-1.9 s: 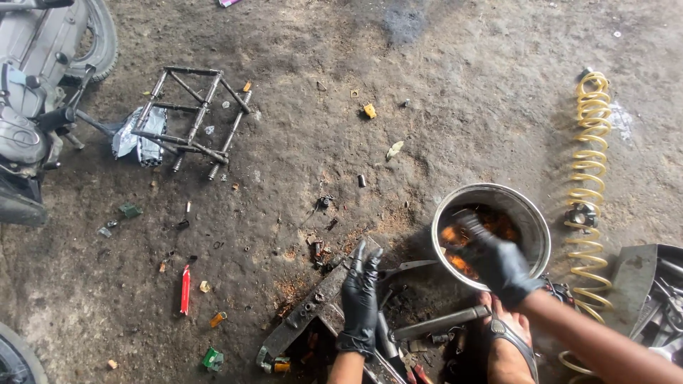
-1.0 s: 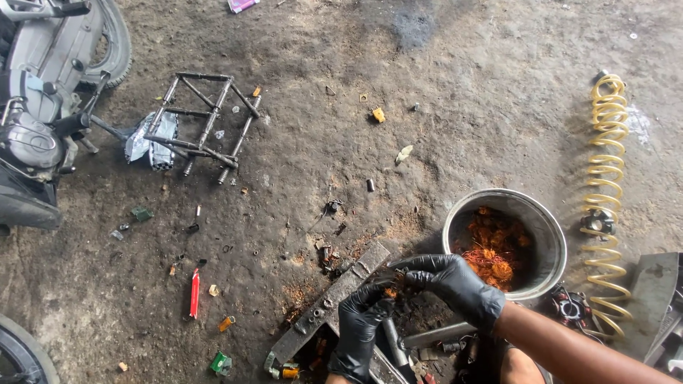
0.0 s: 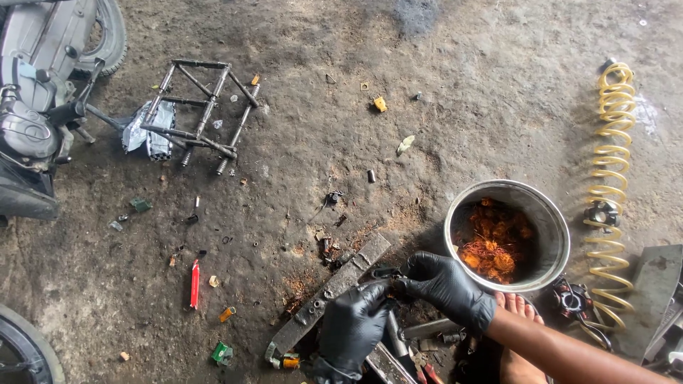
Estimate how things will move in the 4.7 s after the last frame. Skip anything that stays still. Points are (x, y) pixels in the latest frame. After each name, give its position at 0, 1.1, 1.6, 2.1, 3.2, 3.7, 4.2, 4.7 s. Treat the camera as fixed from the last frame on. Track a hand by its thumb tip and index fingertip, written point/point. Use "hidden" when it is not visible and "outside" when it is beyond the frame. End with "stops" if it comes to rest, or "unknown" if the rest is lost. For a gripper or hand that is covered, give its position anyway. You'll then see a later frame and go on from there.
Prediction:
small copper wire coil part: (391, 293) (385, 289) (388, 285) (385, 282) (375, 290) (378, 295) (381, 299) (373, 295)
left hand: (387, 302)/(387, 284) (373, 284)/(371, 281) (379, 290)/(377, 286) (374, 291)/(368, 287) (389, 289)/(369, 252) (389, 294)/(373, 250) (384, 302)/(382, 259) (383, 295)/(372, 249)
right hand: (401, 285)/(403, 278) (397, 290)/(389, 297) (403, 297)/(401, 284) (402, 284)/(398, 278) (405, 285)/(397, 274) (404, 288)/(398, 283) (399, 294)/(394, 294) (400, 296)/(389, 281)

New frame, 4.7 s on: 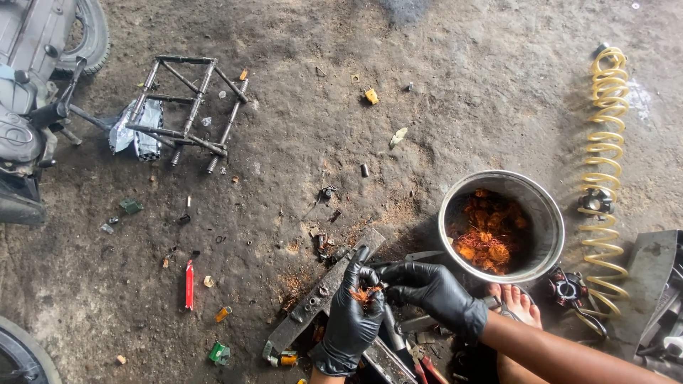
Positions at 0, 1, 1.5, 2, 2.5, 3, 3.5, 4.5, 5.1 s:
left hand: (377, 292)/(365, 246) (373, 301)/(367, 251) (370, 299)/(360, 251) (373, 293)/(371, 262) (369, 303)/(372, 267) (374, 304)/(378, 276) (376, 302)/(374, 275) (374, 295)/(371, 268) (376, 306)/(368, 254)
right hand: (394, 292)/(383, 276) (392, 292)/(384, 278) (392, 294)/(386, 280) (391, 295)/(383, 281) (390, 290)/(381, 278) (393, 287)/(388, 292) (396, 291)/(390, 297) (403, 307)/(392, 285) (392, 298)/(383, 287)

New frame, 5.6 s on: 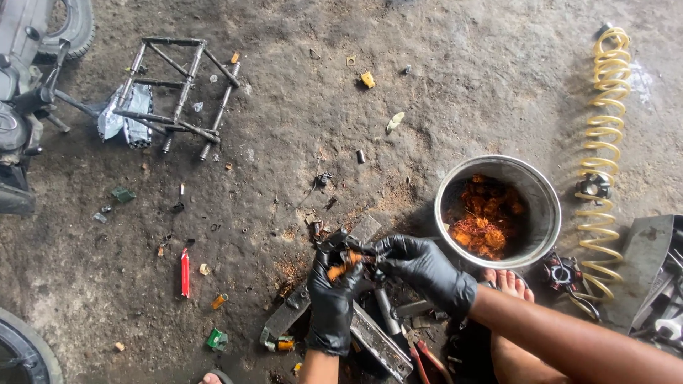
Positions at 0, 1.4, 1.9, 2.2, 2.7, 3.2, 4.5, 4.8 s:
small copper wire coil part: (348, 262) (317, 262) (332, 256) (342, 254) (348, 254) (348, 257) (356, 262) (359, 264)
red-handled pliers: (422, 356) hidden (378, 303) (381, 300) (385, 297) (384, 297) (394, 301) (397, 299)
left hand: (360, 262)/(346, 238) (311, 262)/(315, 248) (327, 253)/(338, 238) (335, 254)/(345, 244) (349, 260)/(357, 251) (346, 260)/(361, 252) (353, 272)/(365, 259) (361, 273)/(371, 261)

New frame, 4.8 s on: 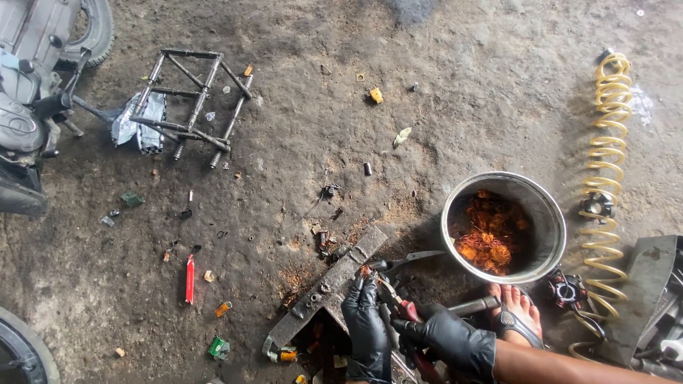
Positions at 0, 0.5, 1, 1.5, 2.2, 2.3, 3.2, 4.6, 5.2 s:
small copper wire coil part: (367, 273) (364, 272) (369, 275) (368, 279) (372, 273) (371, 273) (382, 278) (378, 283) (369, 280)
red-handled pliers: (404, 309) (403, 308) (409, 314) (404, 311) (406, 318) (406, 318) (414, 322) stops
left hand: (370, 282)/(380, 271) (364, 280)/(374, 268) (371, 284)/(378, 269) (364, 283)/(369, 271) (365, 280)/(385, 280) (367, 282)/(385, 282) (384, 283)/(397, 285) (378, 287)/(387, 277) (361, 285)/(373, 283)
right hand: (396, 323)/(402, 328) (404, 330)/(409, 330) (399, 320)/(404, 342) (400, 317)/(401, 335) (428, 346)/(418, 350) (428, 354)/(418, 347) (412, 345)/(414, 358) (395, 335)/(397, 340) (416, 338)/(424, 354)

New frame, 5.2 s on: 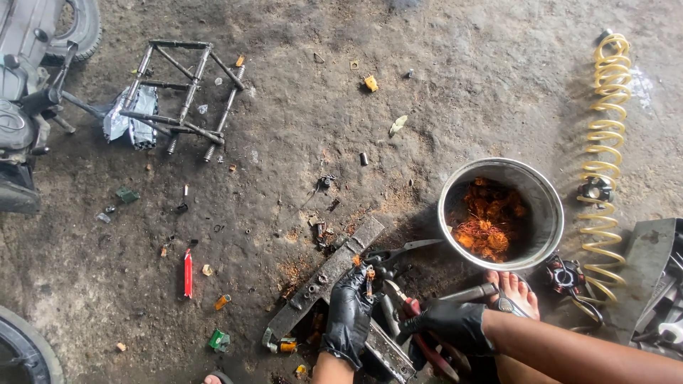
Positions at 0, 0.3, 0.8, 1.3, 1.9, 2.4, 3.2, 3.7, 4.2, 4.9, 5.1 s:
small copper wire coil part: (366, 272) (365, 273) (364, 270) (368, 268) (374, 266) (376, 267) (374, 270) (375, 269) (369, 267) (380, 268) (379, 265)
left hand: (358, 277)/(369, 275) (353, 273)/(369, 273) (354, 268)/(365, 261) (371, 270)/(364, 258) (370, 272)/(367, 248) (372, 274)/(366, 253) (370, 278)/(373, 266) (375, 276)/(370, 263) (374, 267)/(370, 256) (386, 281)/(383, 264) (384, 278)/(382, 265)
right hand: (414, 328)/(421, 344) (412, 309)/(414, 322) (394, 290)/(384, 284) (390, 288)/(382, 281) (389, 285)/(385, 282) (398, 287)/(388, 293) (393, 275)/(385, 297) (397, 273)/(388, 291) (387, 333)/(387, 345) (403, 282)/(391, 262) (400, 284)/(386, 267)

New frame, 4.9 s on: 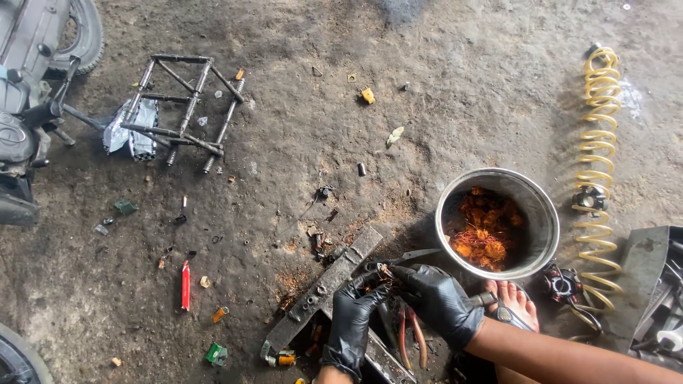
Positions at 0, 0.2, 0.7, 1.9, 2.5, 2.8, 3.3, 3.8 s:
small copper wire coil part: (379, 275) (379, 272) (362, 278) (389, 281) (401, 279) (397, 283) (407, 287) hidden
left hand: (385, 289)/(383, 272) (384, 285)/(382, 273) (370, 281)/(366, 266) (384, 291)/(386, 262) (394, 292)/(398, 271) (384, 291)/(390, 275) (403, 299)/(402, 284) (398, 265)/(387, 241)
right hand: (402, 290)/(390, 270) (399, 292)/(385, 274) (406, 271)/(404, 259) (396, 277)/(391, 283) (401, 288)/(397, 293) (400, 288)/(391, 294) (409, 297)/(403, 295) (457, 246)/(441, 247)

